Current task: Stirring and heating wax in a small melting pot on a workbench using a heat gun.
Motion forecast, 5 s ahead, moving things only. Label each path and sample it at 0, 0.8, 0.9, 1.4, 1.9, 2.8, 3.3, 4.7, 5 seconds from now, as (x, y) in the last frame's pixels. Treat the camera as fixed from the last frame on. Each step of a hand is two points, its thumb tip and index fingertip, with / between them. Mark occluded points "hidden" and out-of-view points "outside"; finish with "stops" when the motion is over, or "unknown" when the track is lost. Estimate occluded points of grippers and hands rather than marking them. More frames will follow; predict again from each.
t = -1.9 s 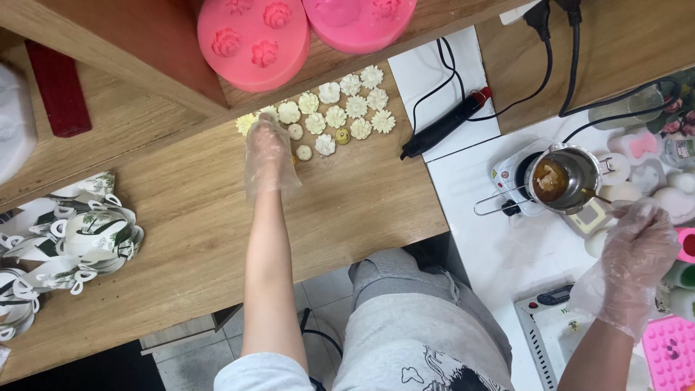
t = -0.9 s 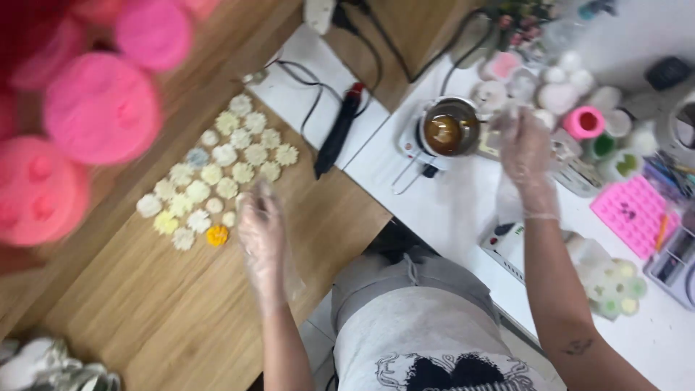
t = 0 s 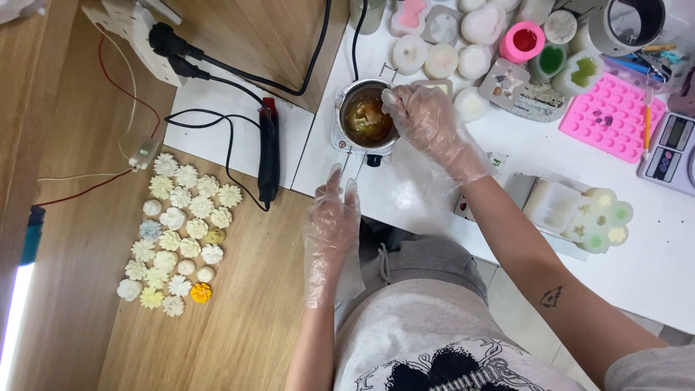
small steel melting pot with wire handle: (368, 115) (367, 115) (367, 117) (367, 116) (370, 115) (368, 115) (368, 123) (364, 134) (362, 128)
thin stirring stick: (382, 103) (392, 108) (387, 114) (385, 105) (388, 105) (384, 102) (379, 112) (380, 114) (372, 116)
left hand: (353, 187)/(336, 168) (344, 192)/(338, 178) (346, 190)/(339, 179) (345, 186)/(342, 187) (342, 191)/(342, 187) (339, 192)/(334, 187) (339, 190)/(338, 194) (337, 201)/(339, 210) (339, 197)/(336, 203)
right hand: (388, 103)/(389, 103) (406, 104)/(404, 99) (400, 105)/(399, 105) (397, 97)/(401, 100) (398, 91)/(397, 102) (388, 97)/(390, 108) (384, 104)/(383, 110) (379, 104)/(388, 109) (376, 107)/(379, 116)

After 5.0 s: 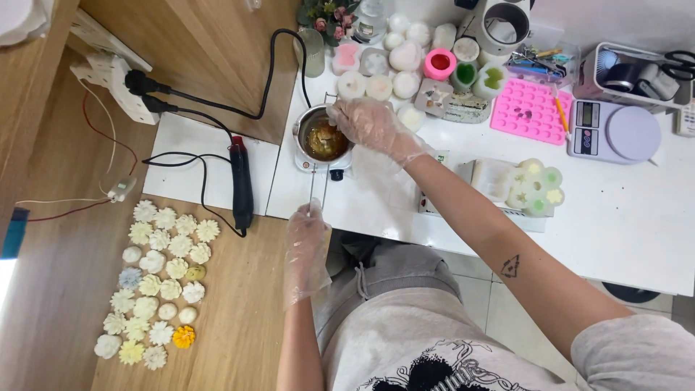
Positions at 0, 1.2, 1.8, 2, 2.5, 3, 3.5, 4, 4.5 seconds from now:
left hand: (316, 202)/(316, 211) (322, 208)/(316, 210) (322, 214)/(315, 213) (321, 214)/(314, 212) (318, 212)/(309, 212) (309, 211)/(309, 216) (314, 215)/(316, 220) stops
right hand: (332, 115)/(338, 124) (337, 121)/(343, 131) (335, 126)/(333, 114) (327, 130)/(337, 132) (333, 119)/(333, 111) (330, 111)/(334, 125) (329, 112)/(334, 125) (334, 109)/(337, 123) (343, 108)/(346, 120)

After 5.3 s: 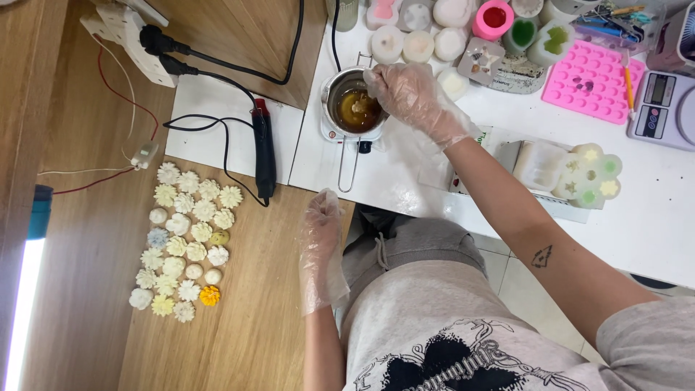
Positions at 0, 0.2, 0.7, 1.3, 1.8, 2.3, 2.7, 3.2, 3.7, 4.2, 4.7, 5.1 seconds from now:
thin stirring stick: (372, 86) (369, 88) (363, 90) (361, 91) (365, 82) (369, 88) (368, 99) (363, 105) (361, 101) (356, 97) (362, 90) (357, 84)
right hand: (368, 75)/(379, 88) (370, 76)/(373, 87) (363, 77)/(370, 87) (361, 84)/(371, 85) (363, 70)/(368, 74) (368, 73)/(372, 76) (363, 91)/(372, 97) (362, 101)/(363, 98) (364, 101)/(369, 95) (353, 90)/(359, 90) (356, 84)/(360, 85) (363, 89)/(354, 70)

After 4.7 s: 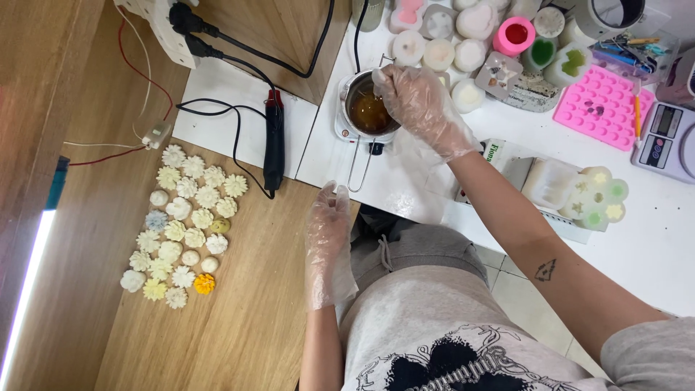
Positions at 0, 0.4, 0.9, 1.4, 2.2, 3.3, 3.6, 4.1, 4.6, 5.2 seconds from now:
thin stirring stick: (382, 87) (375, 80) (387, 83) (397, 80) (379, 114) (375, 88) (382, 87) (380, 90) (382, 82) (374, 92)
left hand: (343, 188)/(330, 184) (339, 198)/(327, 186) (334, 202)/(324, 197) (338, 216)/(328, 204) (362, 202)/(352, 202) (320, 199)/(313, 197) (322, 196)/(316, 194) (322, 192)/(318, 192) (329, 167)/(337, 168) (342, 152)/(362, 160)
right hand: (378, 80)/(381, 82) (380, 86)/(374, 66) (387, 76)/(394, 79) (402, 76)/(399, 67) (391, 115)/(380, 118) (383, 71)/(383, 79) (388, 72)/(385, 80) (387, 68)/(389, 82) (386, 62)/(384, 78) (371, 78)/(370, 89)

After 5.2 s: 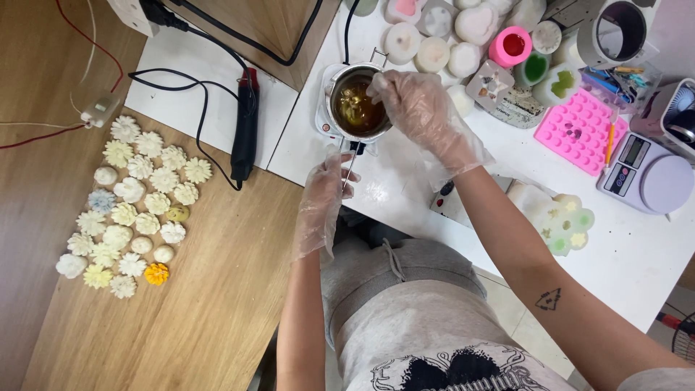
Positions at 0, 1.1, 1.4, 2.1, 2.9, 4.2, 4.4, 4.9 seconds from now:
small steel melting pot with wire handle: (359, 103) (373, 99) stops
thin stirring stick: (379, 92) (378, 82) (378, 84) (383, 91) (384, 83) stops
left hand: (337, 150)/(354, 160) (320, 168)/(331, 181) (329, 163)/(325, 169) (329, 163)/(318, 164) stops
right hand: (379, 77)/(375, 88) (374, 71)/(379, 82) (374, 72)/(375, 77) (380, 80)/(386, 92) (382, 70)/(384, 80) (390, 63)/(391, 76) (381, 67)/(383, 81) (383, 64)/(386, 76)

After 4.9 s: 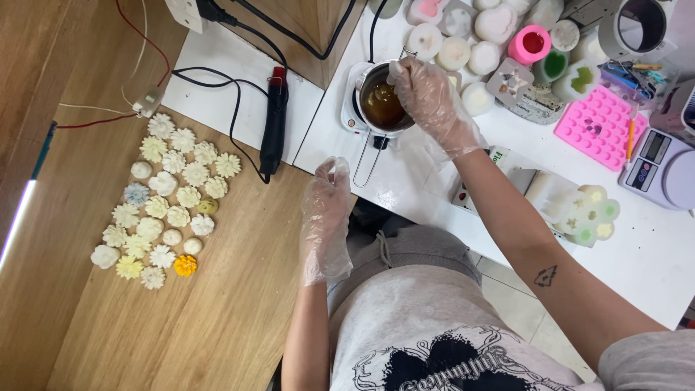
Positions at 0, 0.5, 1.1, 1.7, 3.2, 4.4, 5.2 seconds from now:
left hand: (343, 162)/(331, 164) (342, 163)/(333, 165) (341, 161)/(331, 165) (343, 163)/(334, 166) (344, 165)/(331, 167) (345, 168)/(331, 170) (361, 171)/(345, 169)
right hand: (395, 65)/(397, 76) (395, 60)/(398, 73) (402, 71)/(407, 86) (399, 74)/(402, 81) (404, 67)/(405, 78) (397, 72)/(397, 91) (393, 70)/(395, 79)

